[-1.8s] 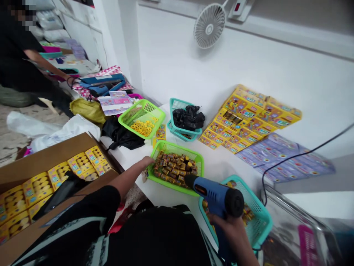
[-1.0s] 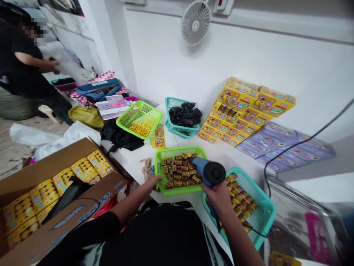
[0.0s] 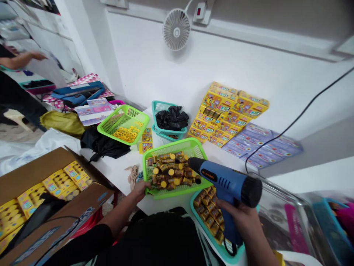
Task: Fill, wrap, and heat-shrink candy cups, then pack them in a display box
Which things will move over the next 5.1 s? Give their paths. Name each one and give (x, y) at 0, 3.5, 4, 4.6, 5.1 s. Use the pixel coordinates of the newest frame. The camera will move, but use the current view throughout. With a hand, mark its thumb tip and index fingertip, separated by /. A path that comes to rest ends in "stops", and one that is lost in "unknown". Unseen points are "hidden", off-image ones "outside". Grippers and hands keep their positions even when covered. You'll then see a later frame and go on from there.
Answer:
blue heat gun: (230, 188) hidden (242, 205) (285, 243) (280, 236)
green basket of candy cups: hidden (168, 165) (161, 166) (179, 158) (208, 170)

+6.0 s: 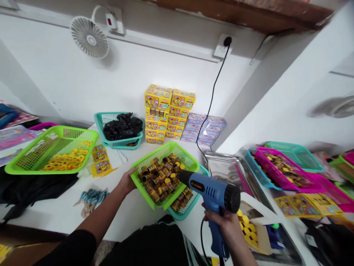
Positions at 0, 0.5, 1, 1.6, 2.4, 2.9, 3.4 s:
blue heat gun: (213, 195) (228, 186) (216, 193) (212, 197) (208, 188) (205, 183) (200, 183)
green basket of candy cups: (164, 174) (168, 173) (166, 175) (164, 176) (159, 168) (136, 174) (127, 168)
left hand: (139, 168)/(144, 169) (141, 181)/(144, 174) unknown
right hand: (205, 208)/(206, 201) (219, 203)/(216, 197) (209, 210)/(210, 204) (205, 210)/(205, 206) unknown

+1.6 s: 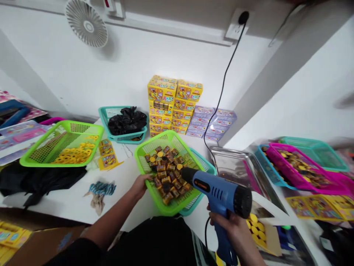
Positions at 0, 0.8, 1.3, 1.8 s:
blue heat gun: (219, 197) (214, 187) (211, 182) (206, 182)
green basket of candy cups: (168, 172) (162, 164) (139, 170) (130, 164)
left hand: (152, 179)/(155, 175) (152, 181)/(153, 174) (136, 188)/(135, 181) (123, 176)/(124, 168)

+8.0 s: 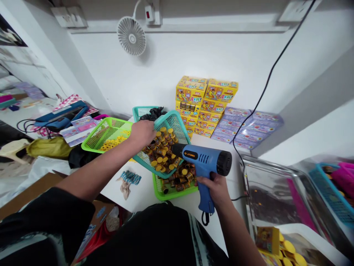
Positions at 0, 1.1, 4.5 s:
blue heat gun: (205, 163) (215, 169) hidden
teal plastic basket: (162, 145) (172, 143) (150, 111)
left hand: (152, 130)/(150, 130) (148, 139)/(149, 136) (152, 145)/(152, 148)
right hand: (197, 177)/(199, 172) (206, 182)/(208, 178) unknown

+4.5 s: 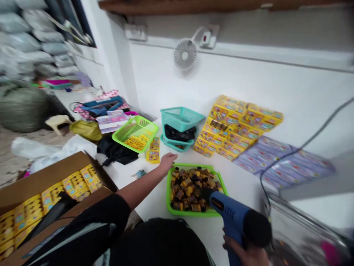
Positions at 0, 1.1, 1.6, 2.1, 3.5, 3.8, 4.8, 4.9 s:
blue heat gun: hidden (250, 241) hidden hidden outside outside outside (251, 235)
green basket of candy cups: (196, 190) (196, 190) (195, 191) (194, 190) (196, 195) (195, 192) (204, 197) (204, 197)
left hand: (177, 154)/(175, 157) (167, 188)/(168, 195) (172, 192)/(169, 183) (174, 178)/(173, 180) (173, 188)/(172, 194) (174, 193)/(173, 199) (168, 207)/(164, 211) (167, 208)/(162, 212)

